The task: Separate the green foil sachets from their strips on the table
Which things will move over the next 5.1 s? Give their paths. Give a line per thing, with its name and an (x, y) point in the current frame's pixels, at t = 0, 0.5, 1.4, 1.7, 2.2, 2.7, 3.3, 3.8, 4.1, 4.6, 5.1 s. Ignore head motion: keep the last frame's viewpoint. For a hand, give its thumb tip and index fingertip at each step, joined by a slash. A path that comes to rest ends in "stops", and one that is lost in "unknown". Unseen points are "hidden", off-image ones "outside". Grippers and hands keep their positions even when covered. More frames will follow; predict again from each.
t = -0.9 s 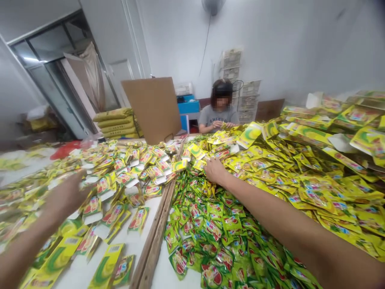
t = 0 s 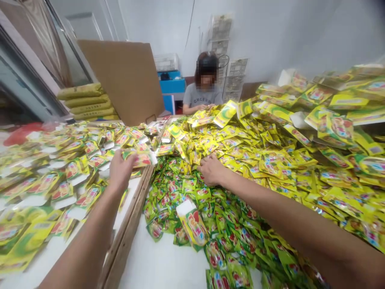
yellow snack box: (138, 157) (173, 238) outside outside outside outside outside outside outside outside outside
yellow foil sachet: hidden hidden hidden hidden hidden (284, 239) (232, 268) (220, 286) outside outside outside
green foil sachet: hidden (220, 221) (224, 260) (216, 274) (214, 287) hidden hidden hidden hidden hidden hidden
left hand: (139, 153)/(135, 151) (177, 250)/(172, 236) outside/(198, 274) outside/(197, 288) outside outside/(212, 263) outside/(203, 267) outside/(204, 281) outside/(205, 280) outside/(206, 282) outside/(208, 288)
right hand: (204, 175)/(200, 171) (222, 212)/(220, 197) (227, 253)/(227, 254) (220, 257)/(213, 260) (210, 274)/(207, 281) (289, 251)/(278, 240) (237, 253)/(223, 247) (220, 281)/(207, 257) (213, 286)/(201, 261) outside/(210, 248) outside/(213, 260)

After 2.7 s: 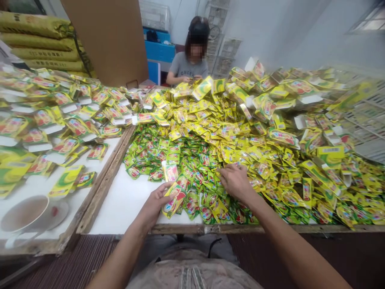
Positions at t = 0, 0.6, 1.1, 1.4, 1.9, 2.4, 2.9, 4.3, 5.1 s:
yellow snack box: (174, 197) (166, 204) (162, 210) (163, 211) (162, 210) (164, 211) (164, 204) (155, 211) hidden
yellow foil sachet: (221, 173) (186, 181) (177, 189) (171, 191) (171, 191) (173, 194) hidden hidden hidden
left hand: (177, 196)/(175, 184) (169, 200)/(169, 185) (165, 206)/(168, 190) (166, 205)/(169, 189) (167, 207)/(169, 190) (169, 205)/(170, 193) (168, 197)/(168, 186) (163, 196)/(167, 191) (175, 175)/(168, 175)
right hand: (222, 178)/(218, 174) (191, 174)/(183, 172) (177, 186)/(172, 177) (173, 189)/(168, 179) (172, 194)/(175, 172) (176, 194)/(175, 177) (176, 188)/(176, 172) (161, 198)/(161, 172) (187, 161)/(183, 157)

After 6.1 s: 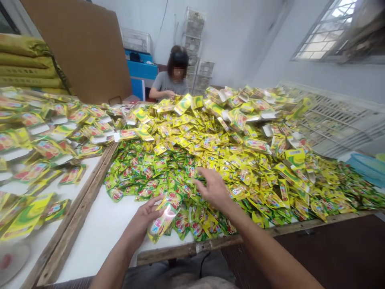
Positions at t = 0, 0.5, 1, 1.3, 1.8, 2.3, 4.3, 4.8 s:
yellow snack box: (165, 217) (155, 219) (155, 226) (149, 226) (148, 227) (149, 231) hidden hidden
yellow foil sachet: hidden (179, 191) (167, 206) (162, 203) (155, 205) hidden hidden hidden
green foil sachet: hidden hidden hidden hidden hidden hidden (186, 215) (179, 227)
left hand: (167, 210)/(166, 194) (159, 212)/(157, 198) (157, 220)/(159, 205) (152, 219)/(155, 204) (154, 215)/(155, 201) (155, 219)/(157, 208) (189, 211)/(184, 213) (188, 226)/(180, 217)
right hand: (194, 181)/(194, 171) (186, 185)/(181, 182) (166, 203)/(162, 209) (161, 204)/(162, 197) (161, 205)/(162, 209) (161, 211)/(160, 208) (188, 205)/(185, 205) (208, 209)/(209, 209)

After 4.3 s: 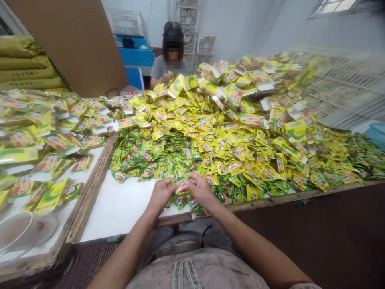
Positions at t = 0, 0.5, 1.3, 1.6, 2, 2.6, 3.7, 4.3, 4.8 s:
yellow snack box: hidden hidden hidden hidden hidden (134, 104) (146, 184) (144, 190) (140, 190)
yellow foil sachet: hidden (207, 186) (202, 190) (203, 184) (217, 183) hidden (156, 163) (153, 172) hidden
green foil sachet: (182, 189) (175, 198) hidden hidden hidden hidden hidden hidden hidden
left hand: (184, 185)/(180, 188) (182, 196)/(176, 190) (205, 188)/(196, 183) (207, 182)/(201, 179) (193, 156)/(191, 157) (144, 120)/(145, 118) (152, 179)/(152, 174) (149, 179)/(151, 178) (144, 176)/(148, 179)
right hand: (182, 180)/(181, 181) (203, 183)/(204, 184) (203, 185)/(204, 187) (206, 182)/(200, 176) (211, 180)/(206, 178) unknown

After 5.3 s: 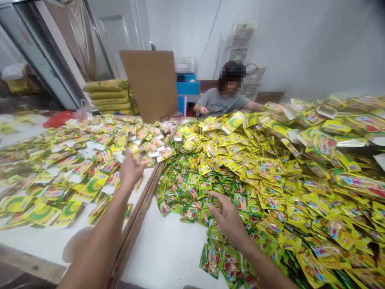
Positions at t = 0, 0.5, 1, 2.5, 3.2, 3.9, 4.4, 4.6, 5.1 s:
yellow snack box: (165, 153) (166, 152) (181, 203) (191, 250) (188, 251) (191, 252) (195, 251) (197, 231) hidden
yellow foil sachet: hidden (203, 160) (211, 197) (198, 232) hidden hidden hidden hidden hidden
left hand: (149, 163)/(140, 153) (171, 159)/(173, 151) (168, 206)/(176, 194) (197, 245)/(193, 235) (195, 242)/(191, 230) (197, 239)/(196, 231) (202, 240)/(201, 233) (209, 249)/(208, 237) (170, 186)/(162, 179)
right hand: (208, 203)/(206, 194) (206, 173)/(199, 168) (216, 197)/(210, 194) (202, 224)/(200, 216) (199, 222)/(200, 216) (203, 235)/(204, 230) (197, 248)/(200, 253) (204, 235)/(203, 226) (270, 204)/(263, 199)

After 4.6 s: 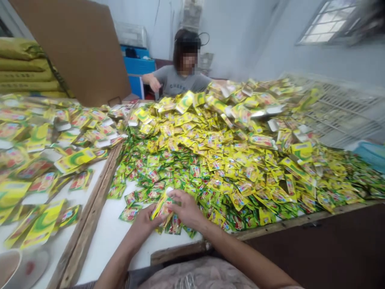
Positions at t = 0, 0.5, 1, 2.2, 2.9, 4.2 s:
yellow foil sachet: hidden (215, 166) (183, 184) (169, 189) (188, 188) (195, 189)
left hand: (168, 215)/(169, 206) (125, 172)/(115, 168) (168, 186)/(162, 186) (167, 194)/(166, 188) (182, 183)/(178, 175) (175, 190)/(171, 184)
right hand: (165, 206)/(164, 199) (214, 165)/(210, 164) (187, 187)/(185, 180) (169, 188)/(176, 181) (185, 185)/(184, 189) (192, 190)/(192, 192)

